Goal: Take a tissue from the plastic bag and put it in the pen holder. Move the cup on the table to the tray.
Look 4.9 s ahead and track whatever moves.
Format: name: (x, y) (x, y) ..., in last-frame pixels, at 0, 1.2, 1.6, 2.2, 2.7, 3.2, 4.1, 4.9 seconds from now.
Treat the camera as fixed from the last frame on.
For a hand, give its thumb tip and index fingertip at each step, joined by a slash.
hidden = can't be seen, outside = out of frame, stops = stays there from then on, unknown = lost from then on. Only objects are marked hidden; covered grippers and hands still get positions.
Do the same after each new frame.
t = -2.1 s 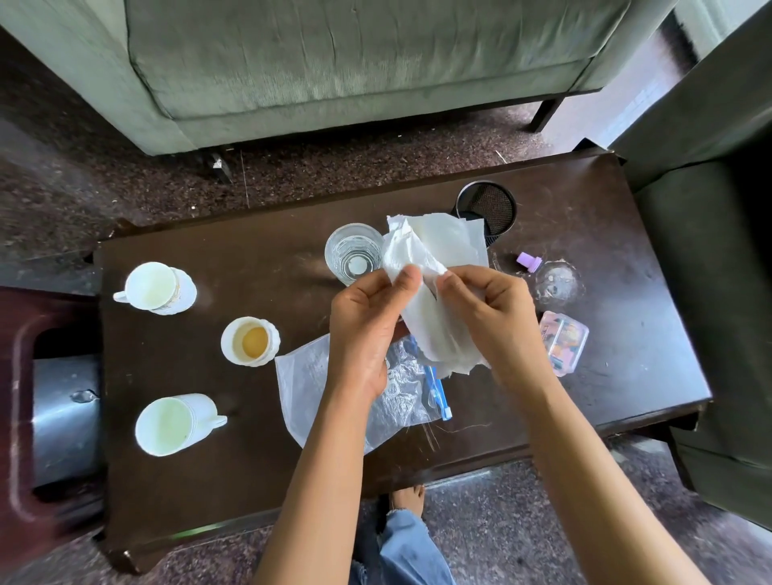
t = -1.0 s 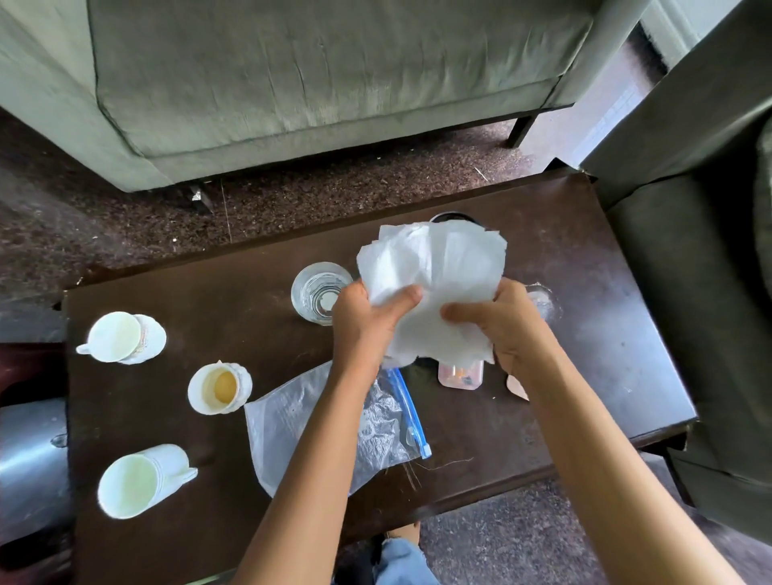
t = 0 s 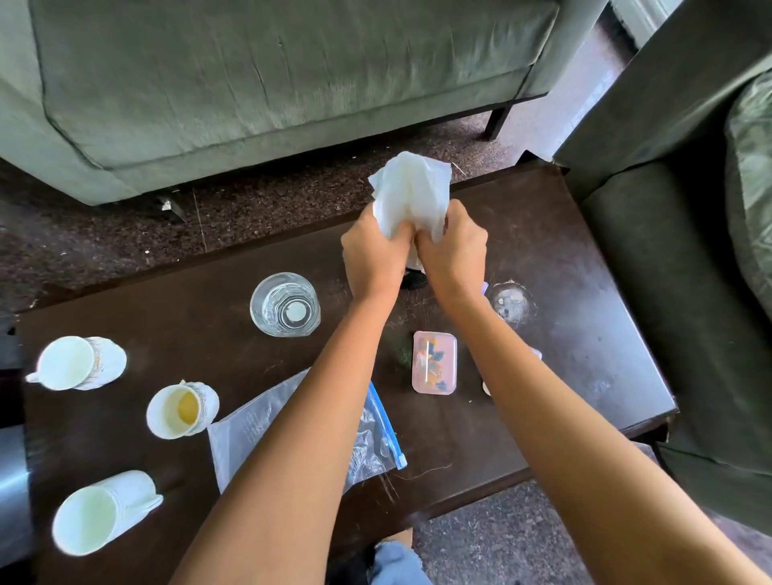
white tissues: (411, 201) (416, 226) (418, 225) (430, 238) stops
small empty white cup: (78, 363) (78, 363) (78, 363) (78, 363) (78, 363) (78, 361) outside outside
left hand: (407, 221)/(392, 210) (402, 235)/(391, 245) (405, 235)/(393, 238) (206, 273)/(215, 276) outside outside outside outside
right hand: (425, 228)/(434, 230) (441, 236)/(440, 237) (430, 248)/(441, 233) (279, 280)/(275, 240) (69, 387)/(72, 322) (69, 387)/(68, 331) outside outside

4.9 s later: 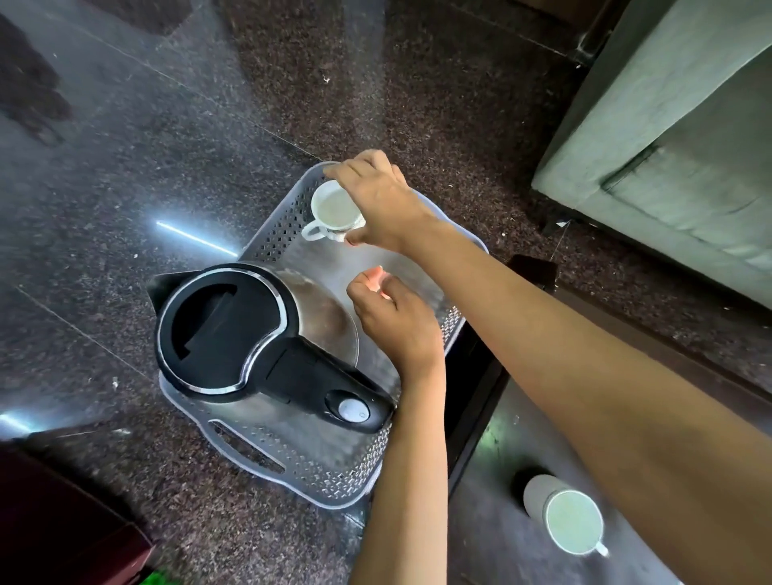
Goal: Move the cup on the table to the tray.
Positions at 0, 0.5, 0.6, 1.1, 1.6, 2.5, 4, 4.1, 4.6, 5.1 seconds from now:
white cup with tea: (649, 495) (649, 495) (649, 495) (649, 495) (656, 492) (477, 237) (384, 236) stops
tall white mug: (566, 516) (566, 516) (566, 516) (566, 516) (566, 516) (566, 516) (566, 516) (566, 516) (564, 518) (564, 497)
left hand: (379, 280)/(373, 272) (473, 309)/(464, 300) (511, 334)/(496, 323) (643, 474)/(632, 461) (650, 492)/(636, 477) (419, 286)/(415, 280) (484, 379)/(476, 364) (495, 404)/(492, 387) (516, 508)/(512, 484) (494, 487)/(493, 462)
right hand: (347, 242)/(328, 170) (493, 254)/(504, 194) (536, 284)/(548, 227) (644, 503)/(675, 433) (660, 535)/(672, 475) (475, 273)/(485, 201) (535, 361)/(551, 309) (548, 396)/(567, 344) (541, 561)/(573, 473) (555, 525)/(577, 462)

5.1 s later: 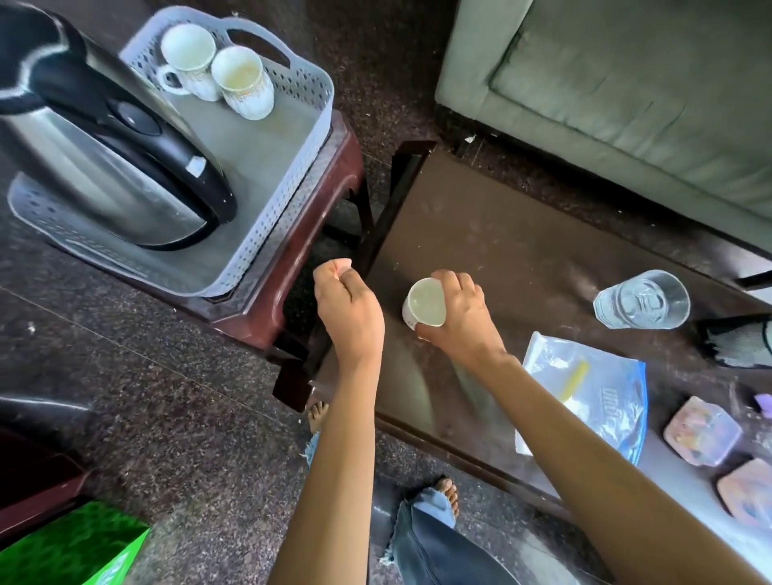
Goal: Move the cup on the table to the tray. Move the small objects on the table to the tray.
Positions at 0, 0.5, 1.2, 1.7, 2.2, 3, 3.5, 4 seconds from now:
tall white mug: (426, 305) (344, 80) (271, 93) (281, 99) stops
left hand: (341, 271)/(345, 259) (266, 129)/(274, 122) (235, 106)/(235, 101) (241, 120)/(242, 114) (309, 114)/(309, 113) (601, 357)/(599, 348) (682, 411)/(675, 407) (705, 427)/(696, 420)
right hand: (418, 328)/(435, 275) (329, 114)/(358, 45) (235, 103)/(287, 72) (263, 129)/(294, 61) (405, 111)/(422, 103) (660, 400)/(674, 386) (710, 444)/(746, 442) outside

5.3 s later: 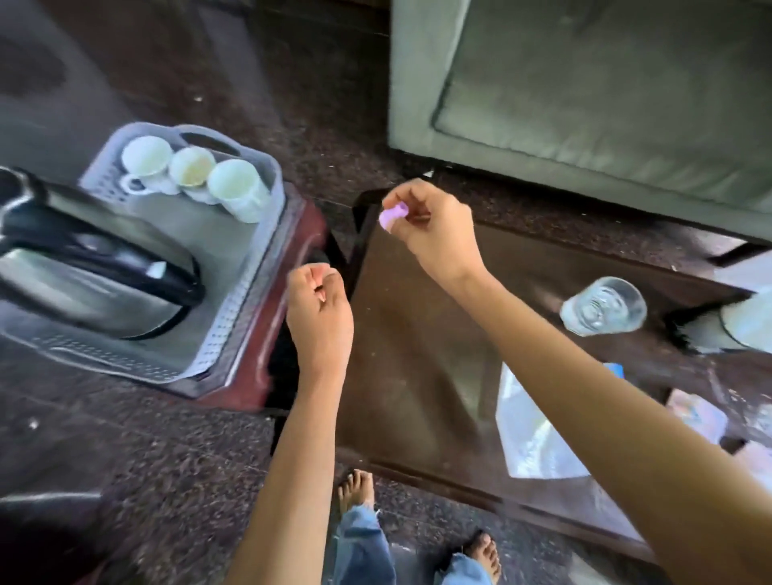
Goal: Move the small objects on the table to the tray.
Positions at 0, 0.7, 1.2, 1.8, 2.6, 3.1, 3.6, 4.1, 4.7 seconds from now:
small purple object: (393, 216) (243, 238) stops
yellow clip: (551, 400) (551, 400) (551, 400) (551, 400) (551, 400) (568, 400) (556, 397) (585, 383) (397, 262)
clear zip bag with blue seal: (555, 422) (555, 422) (555, 422) (555, 422) (557, 410) (557, 402) (481, 382) (480, 384) (476, 388)
left hand: (326, 272)/(329, 269) (227, 258)/(232, 254) (241, 262)/(247, 257) (466, 340)/(471, 335) (549, 427)/(533, 399) (548, 423)/(519, 380) (476, 386)/(458, 356) (483, 378)/(460, 347) (366, 307)/(337, 287)
right hand: (393, 217)/(389, 215) (252, 226)/(244, 212) (234, 193)/(252, 184) (535, 319)/(536, 319) (596, 422)/(632, 407) (618, 385)/(578, 401) (544, 404)/(565, 402) (579, 399)/(587, 396) (409, 283)/(410, 270)

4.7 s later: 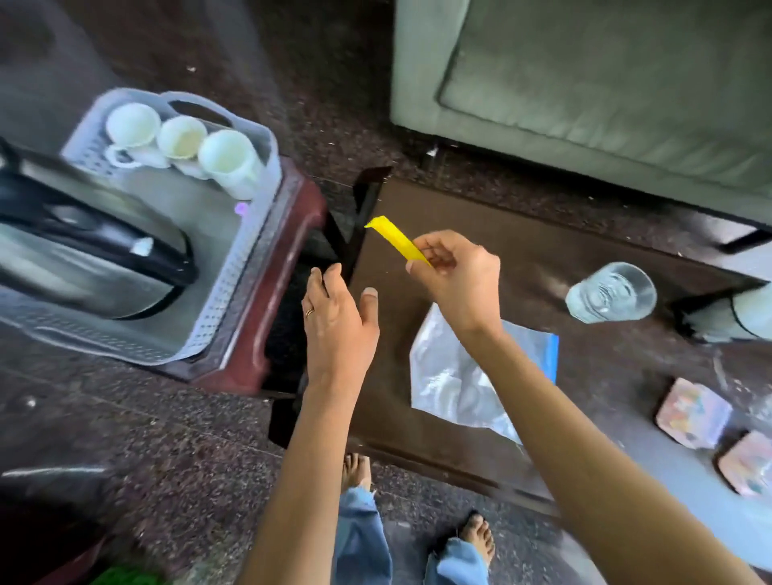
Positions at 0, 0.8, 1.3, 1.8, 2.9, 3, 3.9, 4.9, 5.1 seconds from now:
yellow clip: (399, 242) (224, 267) (224, 250) stops
small pink box: (694, 414) (694, 414) (694, 414) (694, 414) (654, 407) (653, 406) (644, 408) stops
small pink box: (748, 464) (748, 464) (748, 464) (748, 464) (748, 464) (748, 464) (700, 435) (661, 374) (583, 311)
left hand: (366, 290)/(336, 268) (269, 289)/(261, 274) (315, 286)/(305, 265) (550, 351)/(542, 326) (654, 412)/(632, 383) (663, 424)/(634, 383) (648, 424)/(623, 399) (596, 356)/(569, 344) (518, 306)/(491, 296)
right hand: (412, 266)/(413, 251) (235, 231)/(221, 248) (271, 178)/(259, 178) (570, 323)/(572, 297) (689, 419)/(668, 421) (690, 425)/(665, 434) (739, 461)/(717, 442) (643, 401)/(699, 379) (564, 345)/(611, 304)

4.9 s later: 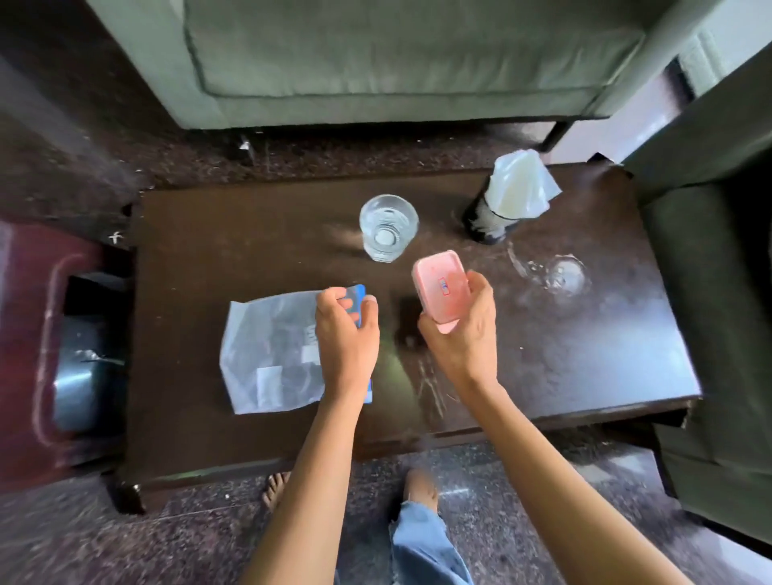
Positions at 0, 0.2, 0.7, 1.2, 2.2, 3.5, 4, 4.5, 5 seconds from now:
small pink box: (446, 326) (446, 326) (446, 326) (446, 326) (446, 326) (446, 326) (389, 282) outside outside
small pink box: (442, 286) (340, 257) outside outside outside hidden hidden outside outside
left hand: (365, 294)/(346, 293) (259, 277)/(238, 276) outside outside outside (340, 323)/(329, 313) (307, 327)/(300, 317) (9, 298)/outside outside
right hand: (426, 317)/(462, 278) (327, 296)/(353, 241) outside outside outside (413, 324)/(438, 293) (376, 308)/(406, 269) (6, 232)/(23, 168) outside

